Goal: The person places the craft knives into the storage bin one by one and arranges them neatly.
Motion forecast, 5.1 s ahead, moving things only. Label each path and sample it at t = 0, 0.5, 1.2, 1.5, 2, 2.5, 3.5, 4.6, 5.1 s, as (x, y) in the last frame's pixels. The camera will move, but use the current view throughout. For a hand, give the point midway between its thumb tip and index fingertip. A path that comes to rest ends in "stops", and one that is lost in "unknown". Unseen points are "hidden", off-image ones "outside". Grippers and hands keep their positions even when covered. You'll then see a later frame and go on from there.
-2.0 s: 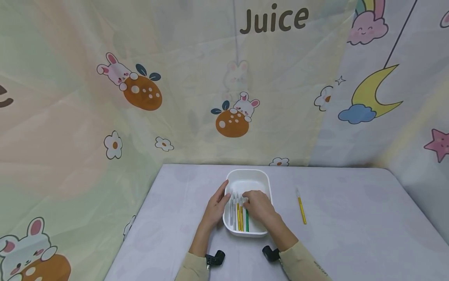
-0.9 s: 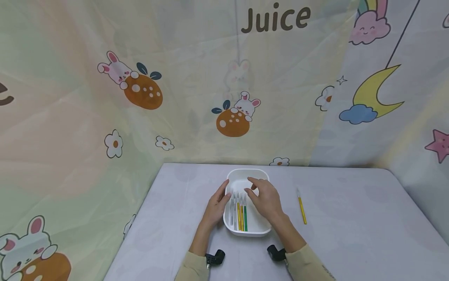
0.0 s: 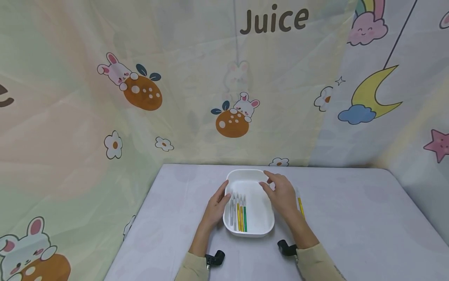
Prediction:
right hand: (264, 178) (273, 177) (284, 175) (288, 175) (292, 176) (295, 176) (298, 181) (295, 194) (296, 195)

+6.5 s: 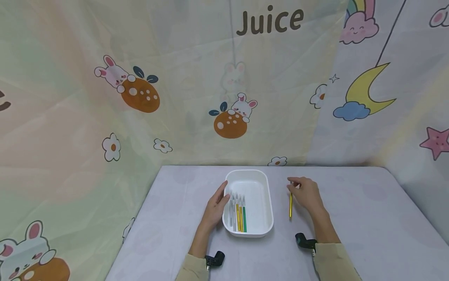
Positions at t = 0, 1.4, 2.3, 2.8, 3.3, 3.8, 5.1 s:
gold craft knife: (291, 201) (274, 197) (264, 200) (259, 202) (255, 205) (251, 207) (244, 212)
right hand: (291, 183) (273, 178) (262, 181) (255, 184) (251, 186) (247, 189) (240, 194)

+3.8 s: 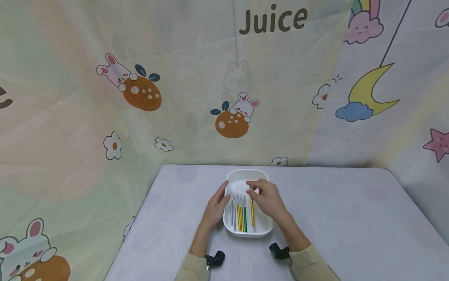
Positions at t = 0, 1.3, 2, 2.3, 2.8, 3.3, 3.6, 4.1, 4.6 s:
right hand: (248, 189) (241, 194) (243, 197) stops

